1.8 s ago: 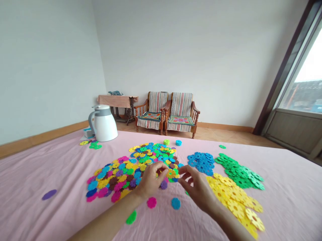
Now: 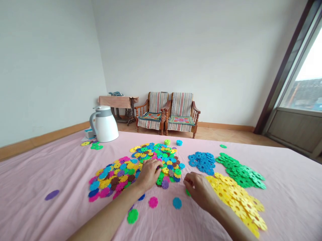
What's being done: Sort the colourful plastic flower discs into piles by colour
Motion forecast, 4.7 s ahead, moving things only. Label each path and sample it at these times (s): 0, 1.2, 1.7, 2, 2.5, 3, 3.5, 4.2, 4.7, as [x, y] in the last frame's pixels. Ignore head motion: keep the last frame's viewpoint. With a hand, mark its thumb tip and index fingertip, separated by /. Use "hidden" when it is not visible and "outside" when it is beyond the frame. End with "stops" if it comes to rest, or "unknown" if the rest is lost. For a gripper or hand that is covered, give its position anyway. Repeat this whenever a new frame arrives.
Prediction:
large green flower disc: hidden [258, 171] [278, 182] stops
large yellow flower disc: hidden hidden [166, 172] [174, 176] hidden hidden hidden hidden hidden
left hand: [160, 169]/[163, 169] [166, 173]/[170, 168] [166, 170]/[169, 171] [173, 174]/[174, 175] [163, 168]/[166, 168] [166, 175]/[168, 176] [161, 165]/[164, 167] [174, 187]/[177, 178] [155, 159]/[152, 169]
right hand: [187, 181]/[186, 188] [224, 162]/[223, 161] [195, 170]/[192, 171] [180, 179]/[177, 177] [214, 172]/[215, 179] [198, 177]/[194, 179] [188, 182]/[183, 185] [186, 177]/[180, 177] [185, 181]/[177, 175]

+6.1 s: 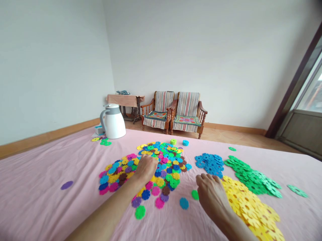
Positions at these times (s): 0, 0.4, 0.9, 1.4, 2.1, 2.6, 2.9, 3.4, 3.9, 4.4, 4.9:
large blue flower disc: hidden hidden [158, 168] [175, 172] hidden hidden hidden hidden hidden hidden hidden
small green flower disc: [195, 195] [195, 195] [195, 195] [195, 195] [195, 195] [193, 196] [185, 200] stops
left hand: [154, 166]/[156, 173] [161, 170]/[161, 169] [158, 169]/[159, 171] [173, 168]/[172, 173] [179, 183]/[181, 185] [172, 176]/[165, 182] [179, 180]/[181, 169] [160, 164]/[157, 172] [154, 169]/[158, 173] [144, 160]/[151, 160] [155, 159]/[160, 158]
right hand: [205, 187]/[198, 189] [201, 187]/[194, 189] [198, 189]/[191, 190] [186, 185]/[182, 180] [215, 168]/[213, 168] [197, 187]/[194, 193] [193, 185]/[186, 186] stops

